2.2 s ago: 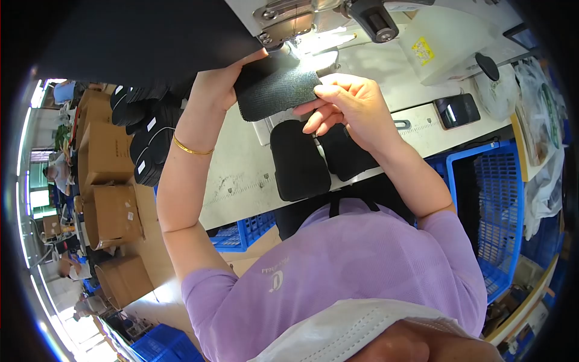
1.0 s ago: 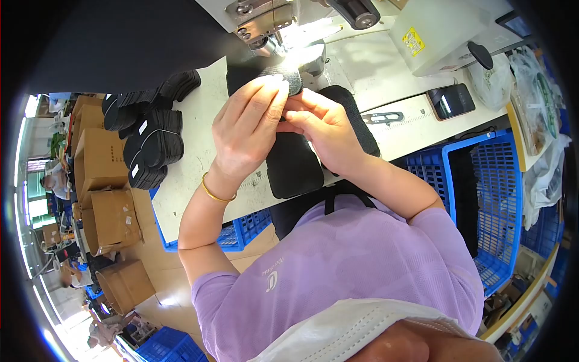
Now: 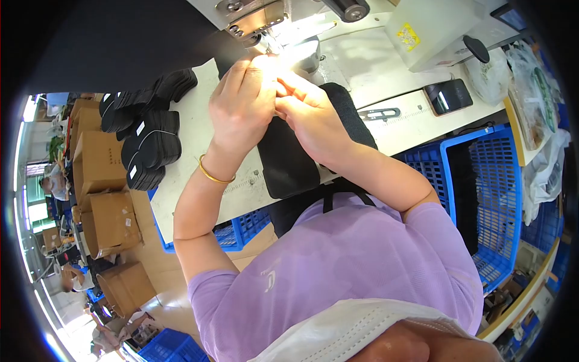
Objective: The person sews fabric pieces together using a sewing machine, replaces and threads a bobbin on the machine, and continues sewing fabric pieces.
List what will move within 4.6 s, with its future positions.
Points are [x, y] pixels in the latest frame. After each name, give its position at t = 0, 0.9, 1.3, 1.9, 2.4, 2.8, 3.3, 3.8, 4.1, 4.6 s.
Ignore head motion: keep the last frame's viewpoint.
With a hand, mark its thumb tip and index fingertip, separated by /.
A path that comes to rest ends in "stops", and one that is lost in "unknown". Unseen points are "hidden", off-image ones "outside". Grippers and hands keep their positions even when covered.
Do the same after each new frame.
black layered fabric piece: [237, 56] [261, 82] [260, 82] [262, 90] [244, 79] [219, 71] [212, 76] [211, 66] [254, 90] [255, 83]
left hand: [271, 88]/[270, 74] [262, 96]/[276, 72] [280, 106]/[290, 81] [288, 120]/[296, 111] [276, 102]/[280, 90] [264, 81]/[269, 69] [264, 76]/[269, 61] [252, 74]/[260, 56] [247, 114]/[263, 86] [282, 112]/[285, 85]
right hand: [273, 102]/[258, 68] [280, 99]/[264, 92] [308, 102]/[293, 109] [304, 111]/[302, 123] [300, 83]/[294, 99] [300, 78]/[289, 86] [302, 90]/[293, 98] [301, 102]/[293, 111] [287, 112]/[274, 106] [296, 107]/[279, 103]

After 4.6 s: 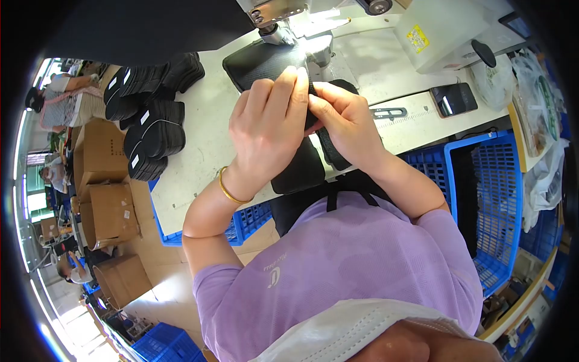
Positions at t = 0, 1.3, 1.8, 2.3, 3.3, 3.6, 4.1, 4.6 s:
smooth black fabric piece: [301, 167] [301, 167] [291, 148] [261, 124] [257, 113] [258, 93] [267, 60] [274, 57]
black mesh fabric piece: [340, 131] [339, 120] [348, 112] [301, 107] [293, 100] hidden hidden hidden
left hand: [294, 103]/[299, 75] [246, 7]/[235, 6] [286, 140]/[262, 116] [247, 118]/[234, 102] [255, 108]/[235, 90] [260, 86]/[245, 70] [254, 33]/[250, 29] [254, 39]/[240, 20]
right hand: [308, 98]/[291, 94] [344, 127]/[356, 98] [363, 108]/[373, 84] [325, 134]/[328, 130] [320, 128]/[320, 129] [320, 116]/[317, 106] [311, 72]/[306, 70] [303, 74]/[300, 71]

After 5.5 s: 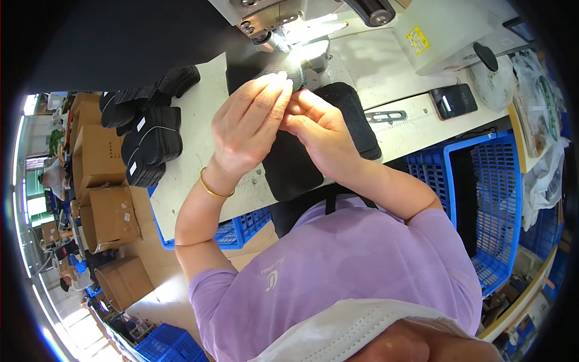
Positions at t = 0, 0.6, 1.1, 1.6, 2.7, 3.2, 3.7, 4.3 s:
smooth black fabric piece: [258, 72] [246, 57] [240, 59] [262, 81] [263, 90] [234, 73] [234, 71] [236, 60]
left hand: [277, 108]/[284, 86] [273, 93]/[279, 69] [277, 85]/[280, 65] [268, 108]/[284, 78] [292, 116]/[297, 103] [274, 89]/[280, 69] [274, 80]/[278, 61] [238, 77]/[242, 48]
right hand: [287, 121]/[272, 102] [276, 97]/[262, 66] [283, 94]/[265, 68] [293, 101]/[275, 84] [311, 101]/[307, 114] [300, 75]/[292, 87] [302, 91]/[295, 101] [302, 104]/[297, 113]

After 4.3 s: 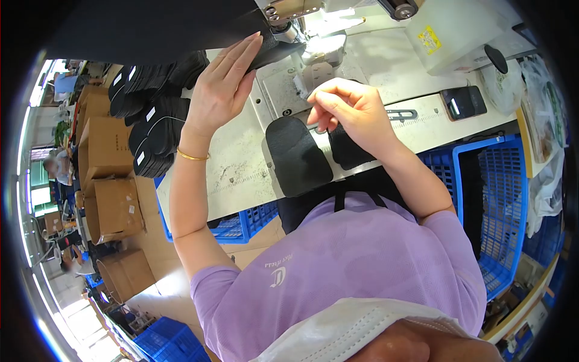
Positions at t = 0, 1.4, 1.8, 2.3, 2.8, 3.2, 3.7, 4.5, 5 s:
smooth black fabric piece: [253, 50] [278, 68] [276, 64] [280, 72] [306, 125] [309, 154] [313, 165] [282, 140] [285, 137]
left hand: [254, 67]/[260, 38] [292, 98]/[309, 71] [289, 89]/[307, 61] [289, 99]/[298, 67] [293, 158]/[286, 128] [298, 155]/[299, 134] [306, 162]/[309, 142] [270, 147]/[270, 125] [287, 160]/[275, 129]
right hand: [318, 96]/[312, 105] [322, 86]/[304, 80] [317, 83]/[301, 73] [315, 81]/[301, 82] [333, 111]/[316, 109] [359, 122]/[347, 119] [346, 125]/[336, 112] [377, 116]/[370, 102] [417, 115]/[418, 108]

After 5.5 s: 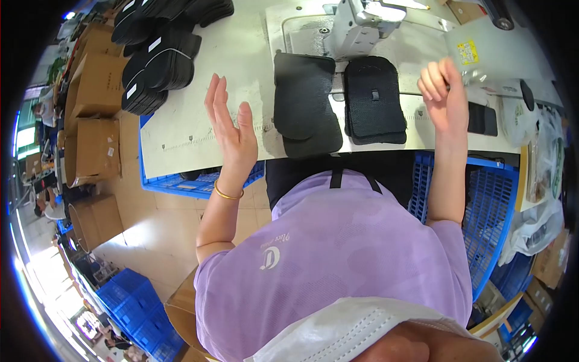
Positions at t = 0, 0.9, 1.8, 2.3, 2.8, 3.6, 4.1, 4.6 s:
smooth black fabric piece: [302, 94] [302, 94] [302, 94] [302, 94] [302, 94] [300, 86] [247, 77] [247, 77]
metal thread snips: [447, 86] [445, 30] [428, 80] [413, 114] [430, 58] [416, 49] [409, 60] [411, 31]
left hand: [251, 103]/[226, 77] [295, 124]/[285, 104] [390, 147]/[399, 136] [356, 124]/[358, 99] [347, 127]/[337, 83] [288, 63]/[276, 60] [308, 83]/[291, 57] [307, 102]/[304, 84]
right hand: [449, 62]/[434, 52] [422, 16]/[411, 0] [400, 135]/[392, 120] [390, 110]/[377, 98] [421, 62]/[419, 38] [406, 50]/[409, 32] [402, 57]/[399, 38] [405, 26]/[391, 3]

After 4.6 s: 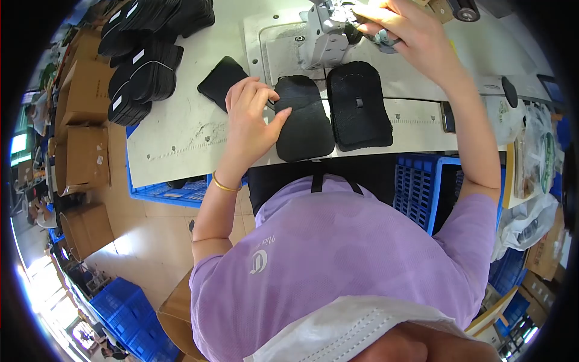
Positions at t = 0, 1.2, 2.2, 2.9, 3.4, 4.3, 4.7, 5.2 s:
metal thread snips: [378, 34] [350, 183] [366, 178] [417, 101] [417, 101] [417, 101] [417, 101] hidden
empty metal bobbin: hidden [325, 166] [299, 115] [299, 115] [299, 115] hidden hidden hidden
round metal bobbin case: [351, 16] [329, 164] [347, 171] [335, 153] [337, 150] [397, 148] [370, 115] [380, 139]
bobbin with black thread: hidden hidden hidden hidden hidden [396, 145] [370, 112] [380, 139]
left hand: [281, 111]/[276, 94] [322, 156]/[326, 140] [337, 175]/[349, 166] [329, 150]/[336, 142] [332, 147]/[337, 142] [380, 139]/[393, 126] [360, 115]/[360, 99] [372, 134]/[380, 122]
right hand: [374, 30]/[359, 8] [340, 171]/[327, 156] [354, 176]/[354, 154] unknown

